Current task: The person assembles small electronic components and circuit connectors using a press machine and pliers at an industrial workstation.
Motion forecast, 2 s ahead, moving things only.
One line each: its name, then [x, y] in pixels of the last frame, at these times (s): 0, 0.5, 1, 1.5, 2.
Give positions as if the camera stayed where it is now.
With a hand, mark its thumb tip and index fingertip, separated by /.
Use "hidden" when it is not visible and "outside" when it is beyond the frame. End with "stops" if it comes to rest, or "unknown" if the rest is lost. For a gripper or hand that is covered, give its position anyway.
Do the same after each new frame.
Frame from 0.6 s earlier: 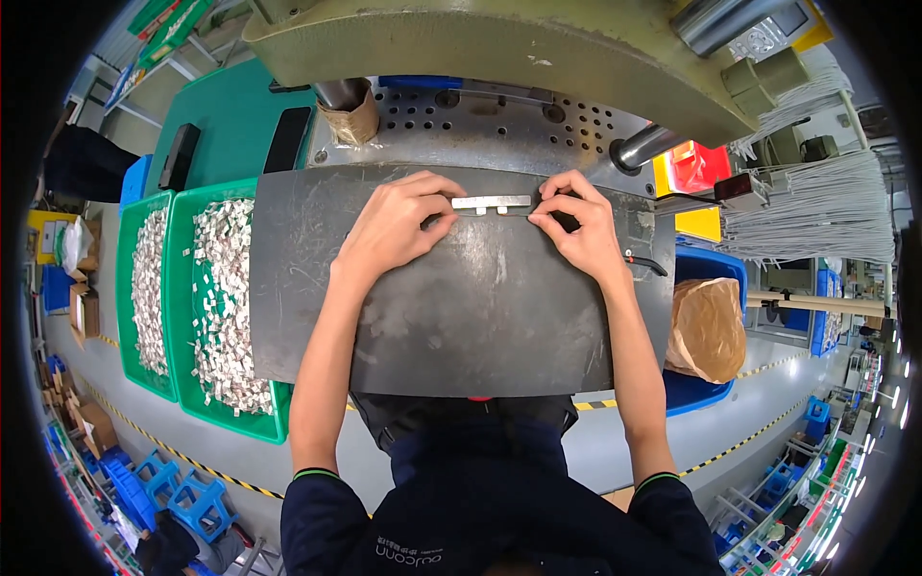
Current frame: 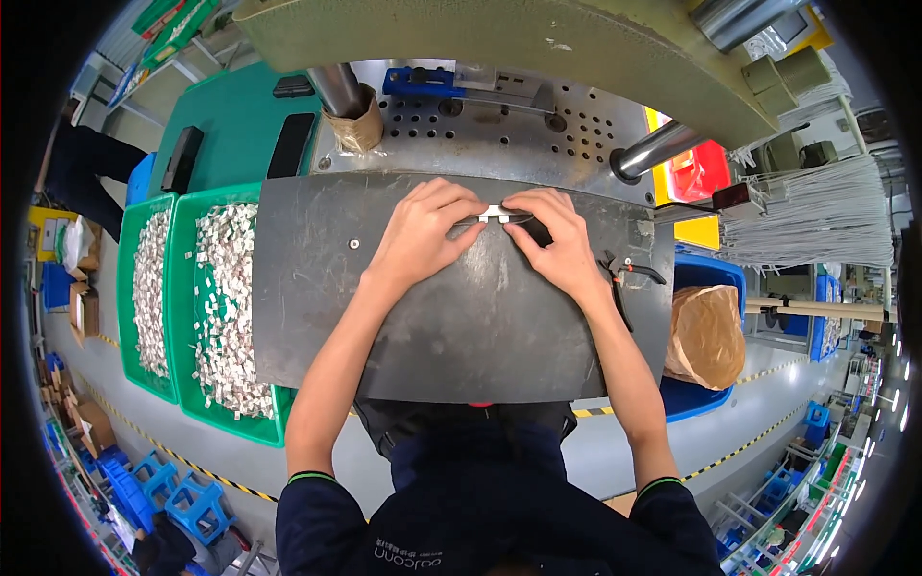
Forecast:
square metal mold top plate: hidden hidden hidden [512, 295] [536, 291]
metal mold base with white connectors: hidden hidden hidden [505, 303] [491, 276]
left hand: [480, 225]/[480, 210] [479, 224]/[481, 205] [479, 214]/[478, 183] [469, 317]/[486, 272] [468, 303]/[471, 262]
right hand: [509, 226]/[511, 204] [533, 151]/[543, 125] [533, 52]/[541, 32] [502, 317]/[518, 266] [530, 308]/[558, 259]

